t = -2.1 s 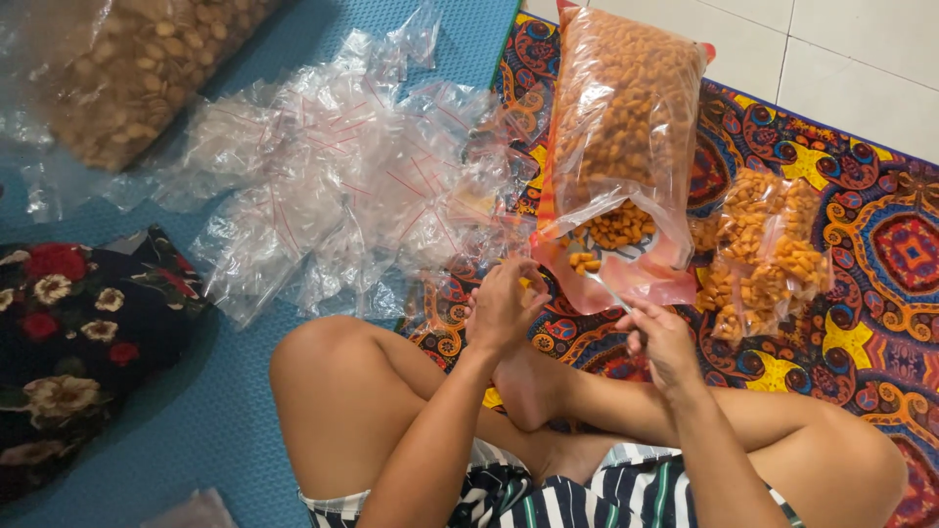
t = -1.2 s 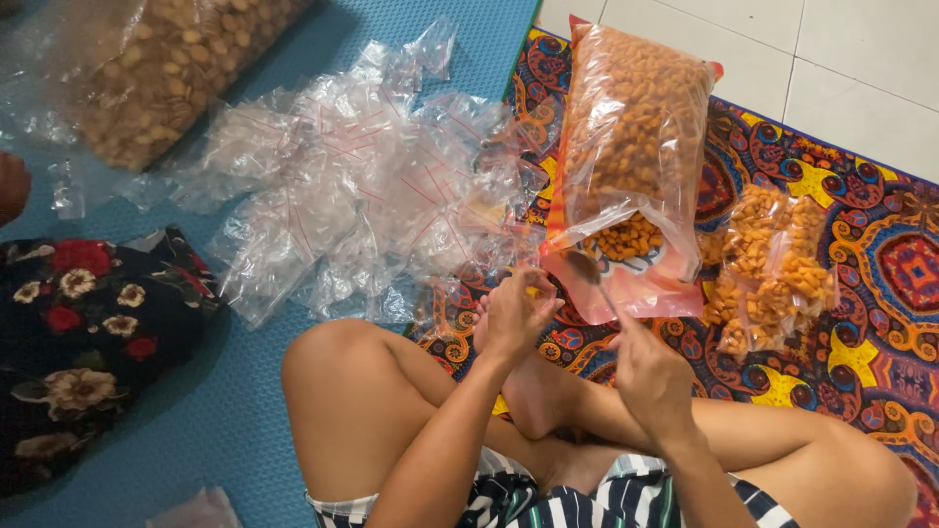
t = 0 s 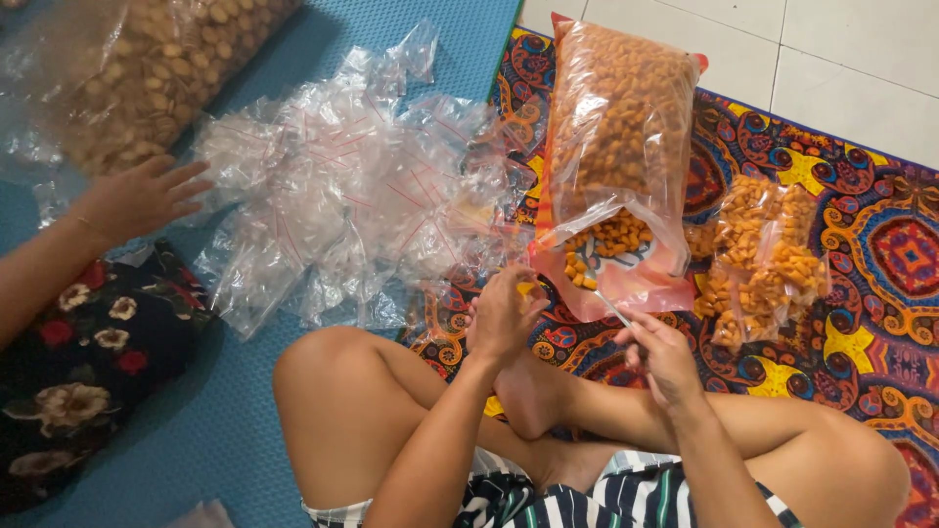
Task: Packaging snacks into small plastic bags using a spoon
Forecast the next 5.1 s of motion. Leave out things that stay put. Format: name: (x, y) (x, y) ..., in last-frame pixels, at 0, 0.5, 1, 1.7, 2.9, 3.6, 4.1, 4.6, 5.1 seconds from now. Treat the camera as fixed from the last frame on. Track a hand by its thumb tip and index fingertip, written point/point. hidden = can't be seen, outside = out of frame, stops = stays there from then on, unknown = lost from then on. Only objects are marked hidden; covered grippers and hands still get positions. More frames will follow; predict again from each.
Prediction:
metal spoon: (606, 301) (591, 318) (566, 308) (606, 264) (612, 316) (555, 320) (580, 311) hidden hidden
small clear zip bag: (528, 293) (530, 295) (529, 295) (528, 289) (534, 296) (535, 300) (534, 297) (588, 318) (617, 308)
left hand: (547, 305)/(531, 273) (548, 312)/(542, 278) (546, 303)/(529, 278) (551, 298)/(531, 273) (551, 310)/(538, 279) (546, 306)/(536, 278) (542, 306)/(536, 280) (605, 311)/(609, 283) (630, 297)/(623, 275)
right hand: (634, 327)/(623, 310) (635, 336)/(613, 318) (588, 360)/(576, 323) (600, 297)/(601, 271) (648, 349)/(628, 325) (569, 368)/(555, 333) (605, 355)/(588, 333) (613, 318)/(622, 280) (624, 302)/(627, 293)

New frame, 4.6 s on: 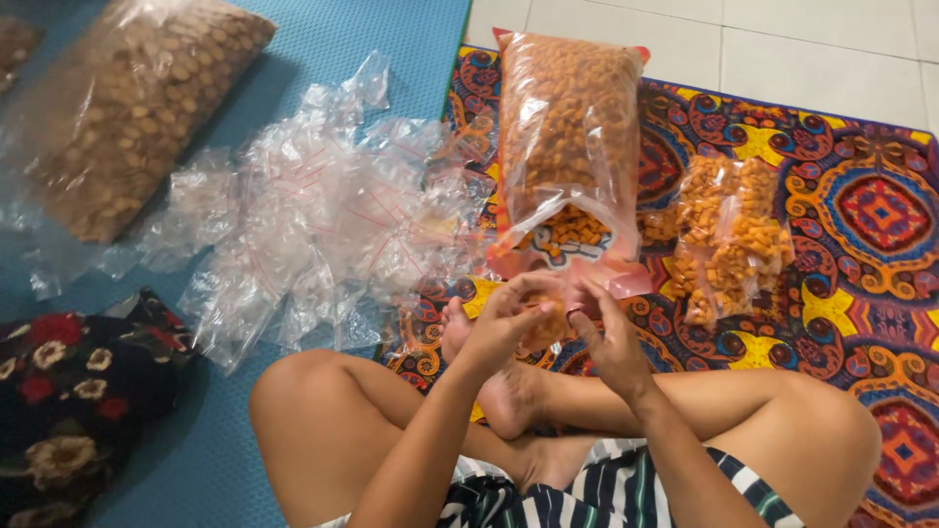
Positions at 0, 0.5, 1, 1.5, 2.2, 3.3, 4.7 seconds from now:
small clear zip bag: (547, 315) (588, 302) (582, 286) (583, 288) (578, 289) (572, 293) (643, 327)
left hand: (559, 307)/(561, 279) (587, 290)/(580, 269) (583, 273)/(574, 263) (579, 266)/(567, 264) (570, 274)/(569, 268) (571, 271)/(558, 262) (603, 323)/(600, 315)
right hand: (572, 312)/(580, 275) (585, 296)/(588, 287) (577, 260)/(572, 267) (579, 273)/(578, 269) (573, 274)/(575, 274) (580, 269)/(579, 274) (664, 324)/(653, 327)

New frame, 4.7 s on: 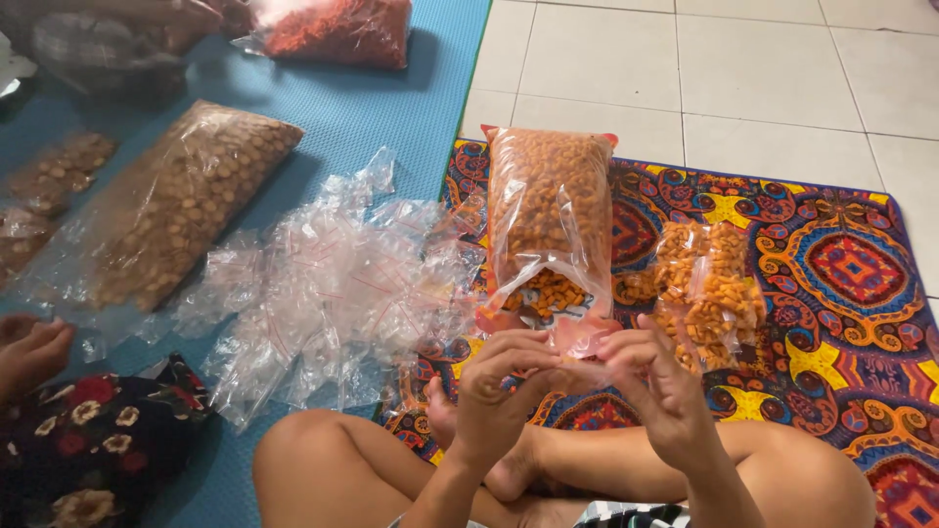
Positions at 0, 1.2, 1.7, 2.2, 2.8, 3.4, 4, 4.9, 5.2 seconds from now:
small clear zip bag: (575, 367) (550, 456) (609, 440) (649, 430) (662, 243) stops
small clear zip bag: hidden hidden hidden hidden (457, 273) (483, 319) (514, 359) (504, 359) (504, 374)
left hand: (561, 370)/(558, 363) (558, 472)/(562, 457) (531, 481)/(535, 508) (537, 431)/(539, 424) (459, 289)/(453, 259) (471, 321)/(457, 331) (522, 377)/(503, 325) (511, 367)/(505, 340) (514, 382)/(508, 347)

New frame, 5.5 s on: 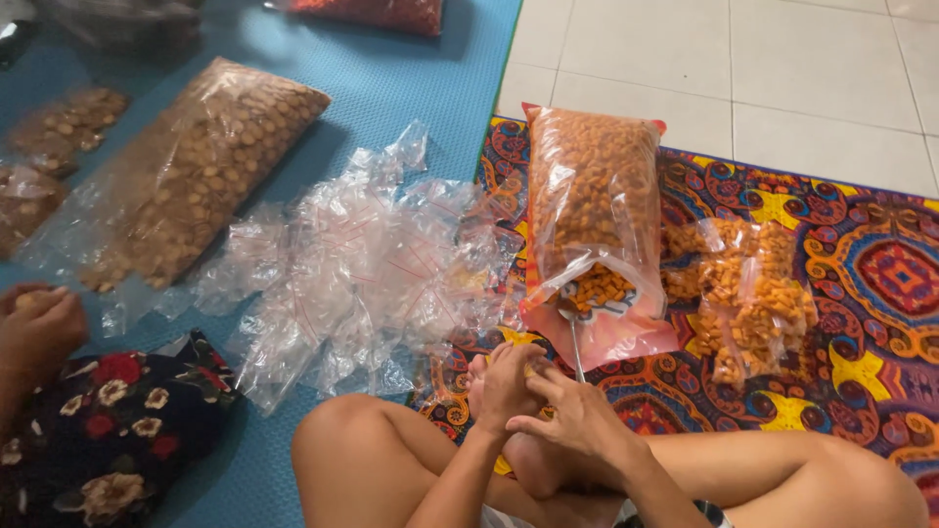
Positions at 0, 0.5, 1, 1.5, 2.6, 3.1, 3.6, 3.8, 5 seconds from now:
metal spoon: (574, 340) (577, 334) (581, 325) (619, 305) (573, 331) (609, 323) (574, 339) (563, 331) (594, 334)
small clear zip bag: (534, 375) (520, 358) (523, 359) (518, 356) (524, 352) (542, 337) (555, 332) (547, 332) (526, 345)
left hand: (537, 381)/(542, 354) (550, 359)/(528, 345) (555, 357)/(531, 350) (546, 351)/(523, 335) (544, 360)/(527, 326) (560, 346)/(542, 313) (561, 342)/(550, 315) (557, 342)/(538, 315) (547, 356)/(527, 329)
right hand: (510, 425)/(524, 393) (569, 357)/(576, 352) (582, 343)/(586, 331) (604, 334)/(616, 321) (593, 350)/(574, 337) (635, 338)/(620, 324) (598, 335)/(589, 339) (600, 342)/(590, 353) (620, 351)/(606, 336)

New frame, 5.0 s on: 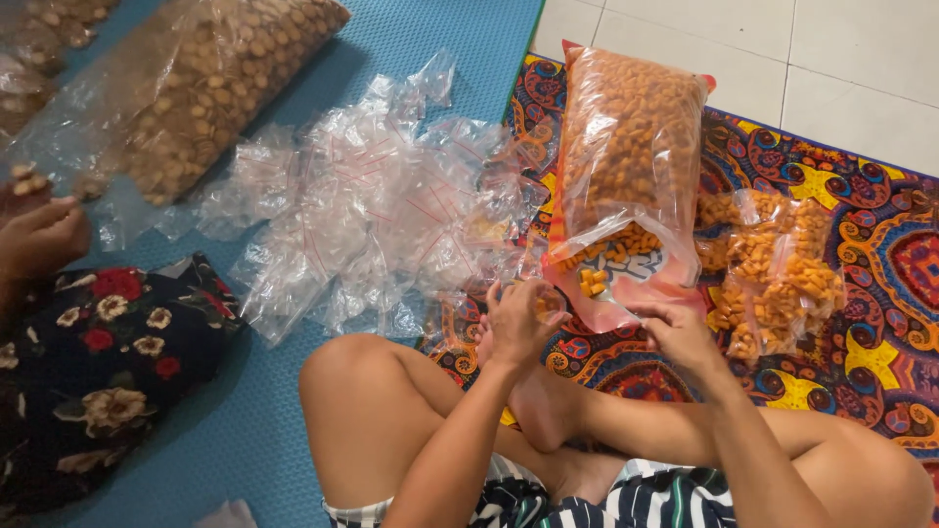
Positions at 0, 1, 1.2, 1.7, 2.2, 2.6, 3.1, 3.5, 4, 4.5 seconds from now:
metal spoon: (619, 302) (591, 284) (587, 293) (666, 290) (748, 281) (710, 174) (694, 250) (683, 299) (618, 320) (618, 320)
small clear zip bag: (546, 307) (541, 300) (543, 303) (582, 287) (630, 262) (611, 265) (586, 268) (573, 271) (596, 270) (587, 265)
left hand: (566, 320)/(549, 291) (563, 315)/(540, 290) (564, 316)/(543, 290) (606, 304)/(587, 275) (644, 277)/(634, 249) (656, 281)/(641, 247) (613, 276)/(599, 261) (603, 271)/(586, 261) (637, 285)/(600, 253) (629, 263)/(593, 246)
right hand: (641, 322)/(628, 305) (596, 302)/(589, 291) (597, 305)/(590, 292) (680, 303)/(665, 286) (765, 275)/(726, 280) (647, 241)/(644, 260) (674, 304)/(653, 299) (678, 342)/(652, 305) (602, 319)/(618, 299) (596, 307)/(605, 304)

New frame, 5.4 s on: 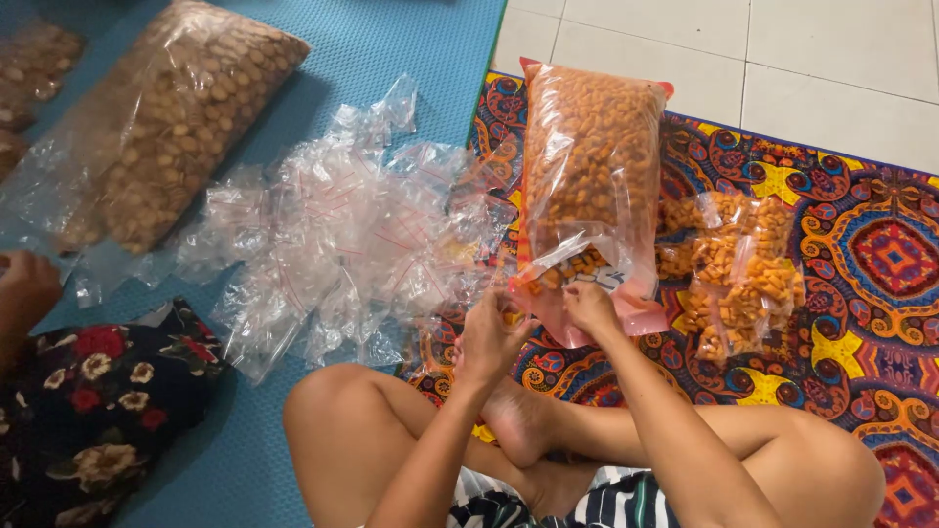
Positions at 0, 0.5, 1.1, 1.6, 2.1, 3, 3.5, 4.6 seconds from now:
metal spoon: (560, 282) (587, 299) (625, 271) (611, 295) (600, 314) (576, 354) (576, 354) hidden
small clear zip bag: (512, 309) (526, 308) (602, 288) (574, 265) (580, 289) (602, 319) (608, 317) (614, 334)
left hand: (537, 323)/(510, 302) (552, 316)/(527, 293) (607, 305)/(595, 271) (609, 282)/(570, 256) (619, 309)/(576, 269) (614, 306)/(608, 281) (615, 306)/(614, 292) (623, 322)/(616, 312)
right hand: (564, 300)/(561, 296) (594, 309)/(585, 303) (643, 285)/(646, 283) (624, 318)/(625, 311) (580, 317)/(581, 272) (628, 311)/(625, 301) (631, 311)/(626, 308) (629, 330)/(622, 327)

